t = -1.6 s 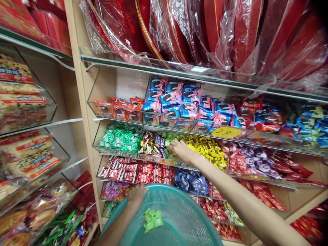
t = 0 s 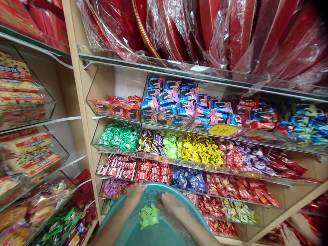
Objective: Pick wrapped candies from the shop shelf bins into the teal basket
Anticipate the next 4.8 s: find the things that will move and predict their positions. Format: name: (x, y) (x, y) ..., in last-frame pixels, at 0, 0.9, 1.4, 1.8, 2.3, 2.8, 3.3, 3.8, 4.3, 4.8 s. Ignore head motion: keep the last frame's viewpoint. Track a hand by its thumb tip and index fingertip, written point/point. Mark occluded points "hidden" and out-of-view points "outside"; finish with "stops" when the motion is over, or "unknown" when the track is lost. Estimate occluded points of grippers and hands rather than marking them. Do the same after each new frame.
teal plastic basket: (156, 221) (159, 214) (161, 220) (162, 231) (160, 230) (158, 219) (160, 216) (161, 220) (162, 231) (159, 230)
light green wrapped candy: hidden hidden (167, 145) (151, 189) (152, 205) (157, 206) (157, 206) hidden hidden hidden
light green wrapped candy: hidden hidden hidden hidden hidden hidden hidden (175, 142) (148, 174) (157, 210)
right hand: (158, 206)/(159, 201) (164, 146)/(166, 147) (169, 144)/(170, 146) (154, 175)/(157, 180) (154, 199)/(157, 205) (153, 190)/(157, 194) (178, 142)/(178, 144) (178, 146)/(177, 148) (153, 176)/(157, 180) (161, 209)/(164, 213)

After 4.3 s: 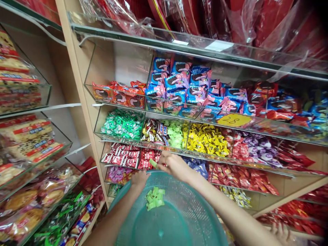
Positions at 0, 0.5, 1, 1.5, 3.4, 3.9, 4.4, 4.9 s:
teal plastic basket: (165, 213) (162, 213) (160, 203) (163, 199) stops
light green wrapped candy: (153, 163) (160, 195) (163, 199) (163, 199) hidden hidden hidden hidden
right hand: (157, 165)/(161, 169) (164, 195)/(166, 198) (164, 187)/(164, 189) (176, 142)/(174, 142) unknown

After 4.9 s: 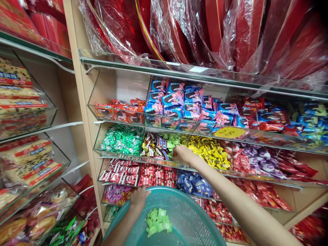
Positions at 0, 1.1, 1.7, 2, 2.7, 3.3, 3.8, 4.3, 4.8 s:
teal plastic basket: (165, 223) (164, 234) (165, 238) (164, 236) (166, 228) (166, 230) (167, 242) (164, 240) (165, 232)
light green wrapped candy: hidden (155, 198) (161, 216) hidden hidden hidden hidden hidden hidden
light green wrapped candy: hidden hidden hidden hidden hidden (173, 142) (158, 187) (164, 217) hidden
right hand: (176, 158)/(174, 158) (159, 197)/(160, 198) (162, 215)/(162, 216) (165, 209)/(165, 210) (172, 149)/(171, 147) (174, 143)/(174, 145) (165, 184)/(164, 188) (163, 208)/(165, 216) (164, 188)/(168, 195)

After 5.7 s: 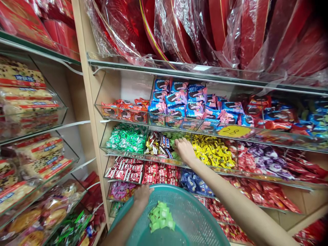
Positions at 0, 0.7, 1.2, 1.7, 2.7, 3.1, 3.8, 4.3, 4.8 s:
teal plastic basket: (169, 222) (168, 229) (168, 226) (168, 224) (169, 225) (170, 227) (167, 231) (168, 227) (169, 223)
light green wrapped candy: (174, 143) (162, 202) (162, 207) hidden hidden hidden hidden hidden hidden
light green wrapped candy: hidden hidden hidden hidden (182, 149) (176, 158) (159, 206) (159, 208) hidden
right hand: (177, 147)/(177, 145) (166, 205)/(164, 200) (165, 213)/(163, 208) (172, 176)/(172, 178) (186, 152)/(185, 153) (180, 152)/(179, 156) (162, 200)/(162, 205) (160, 197)/(158, 199) (181, 155)/(176, 155)

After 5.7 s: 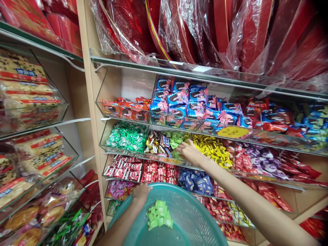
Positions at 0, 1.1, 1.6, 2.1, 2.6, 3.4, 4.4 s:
teal plastic basket: (168, 221) (165, 226) (165, 221) (167, 220) (167, 220) (167, 232) (168, 226)
light green wrapped candy: (177, 148) (165, 205) hidden hidden hidden hidden hidden
light green wrapped candy: hidden hidden hidden hidden (175, 147) (160, 201) (161, 204)
right hand: (179, 153)/(175, 152) (169, 208)/(164, 202) (163, 189)/(160, 187) (176, 154)/(175, 157) (178, 152)/(179, 154) (164, 201)/(163, 200) (175, 163)/(174, 164)

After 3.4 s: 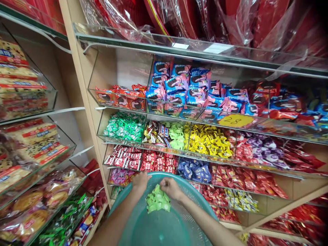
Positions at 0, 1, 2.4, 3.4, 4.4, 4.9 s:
teal plastic basket: (164, 215) (166, 210) (165, 213) (163, 213) (165, 206) (165, 207)
light green wrapped candy: hidden hidden (160, 166) (154, 192) hidden hidden
right hand: (162, 188)/(161, 187) (172, 153)/(171, 154) (165, 162)/(163, 164) (156, 190)/(158, 193) (174, 146)/(171, 141) (175, 144)/(173, 140)

